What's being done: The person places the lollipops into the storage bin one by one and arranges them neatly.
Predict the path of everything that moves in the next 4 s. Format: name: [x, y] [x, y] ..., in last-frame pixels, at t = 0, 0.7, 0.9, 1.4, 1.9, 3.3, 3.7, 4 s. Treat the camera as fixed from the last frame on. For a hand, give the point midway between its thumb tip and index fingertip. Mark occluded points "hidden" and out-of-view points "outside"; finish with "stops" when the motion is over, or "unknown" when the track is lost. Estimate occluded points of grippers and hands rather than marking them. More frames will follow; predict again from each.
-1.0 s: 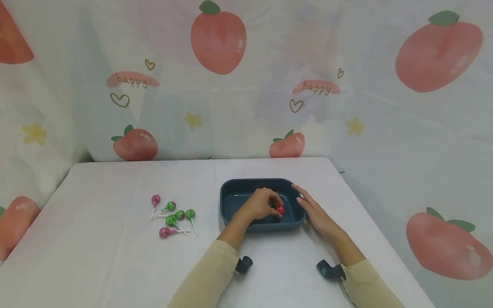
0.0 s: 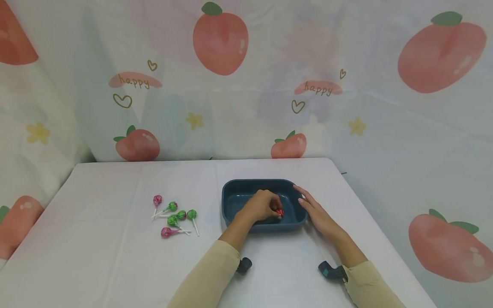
left hand: [289, 213] [291, 210] [291, 209] [278, 209] [261, 211] [198, 192] [180, 189] [173, 190]

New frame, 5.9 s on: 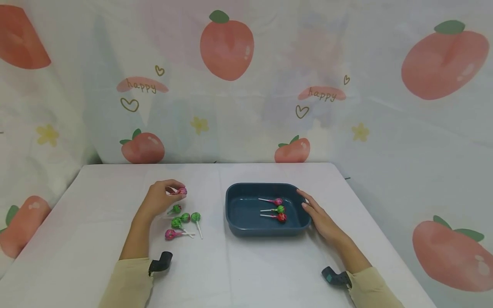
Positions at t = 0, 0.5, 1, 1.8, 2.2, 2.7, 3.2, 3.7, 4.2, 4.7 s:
pink lollipop: [182, 191] [200, 189] [215, 191] [243, 200] [256, 203] [272, 209] [281, 216] [284, 220] stops
left hand: [194, 191] [212, 190] [227, 193] [255, 201] [268, 204] [283, 209] [294, 217] [296, 221] stops

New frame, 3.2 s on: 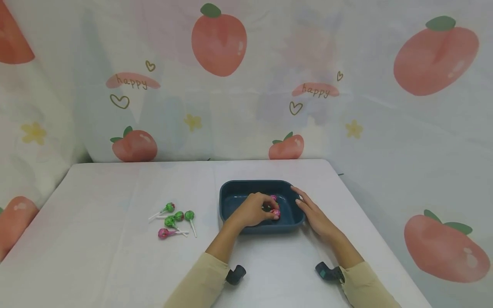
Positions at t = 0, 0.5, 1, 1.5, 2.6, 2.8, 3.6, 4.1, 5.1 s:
left hand: [288, 214] [290, 217] [291, 218] [288, 219] [287, 217] [283, 215] [263, 208] [250, 207] [194, 197]

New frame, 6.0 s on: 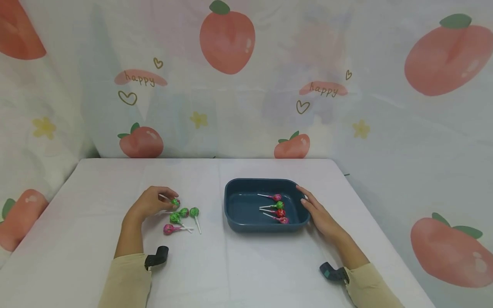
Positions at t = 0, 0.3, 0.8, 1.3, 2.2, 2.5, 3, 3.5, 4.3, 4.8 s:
green lollipop: [176, 203] [176, 202] [179, 198] [196, 187] [244, 193] [264, 201] [281, 209] [288, 213] hidden hidden
left hand: [186, 203] [187, 203] [191, 199] [208, 188] [255, 194] [274, 201] [293, 209] [301, 215] stops

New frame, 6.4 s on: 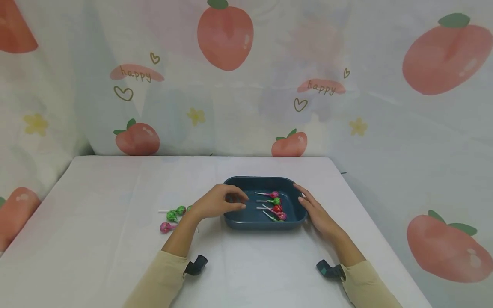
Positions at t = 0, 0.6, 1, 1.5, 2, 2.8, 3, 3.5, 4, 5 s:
green lollipop: [181, 210] [181, 210] [181, 210] [181, 210] [181, 210] [181, 210] [181, 210] [181, 210] [184, 200] [203, 190]
left hand: [254, 203] [231, 193] [214, 198] [203, 200] [199, 204] [193, 209] [193, 210] [193, 211] [194, 201] [216, 191]

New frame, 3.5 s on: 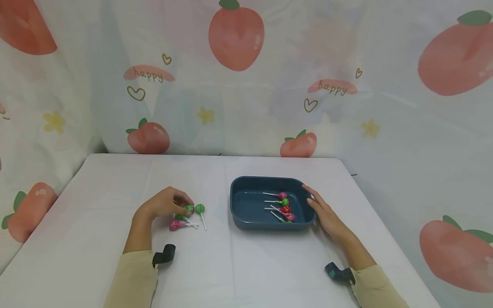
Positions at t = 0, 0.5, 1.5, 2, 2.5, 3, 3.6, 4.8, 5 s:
green lollipop: [190, 209] [193, 199] [212, 190] [230, 188] [240, 187] [252, 188] [260, 191] stops
left hand: [201, 209] [203, 200] [224, 190] [241, 190] [252, 188] [262, 190] [271, 193] stops

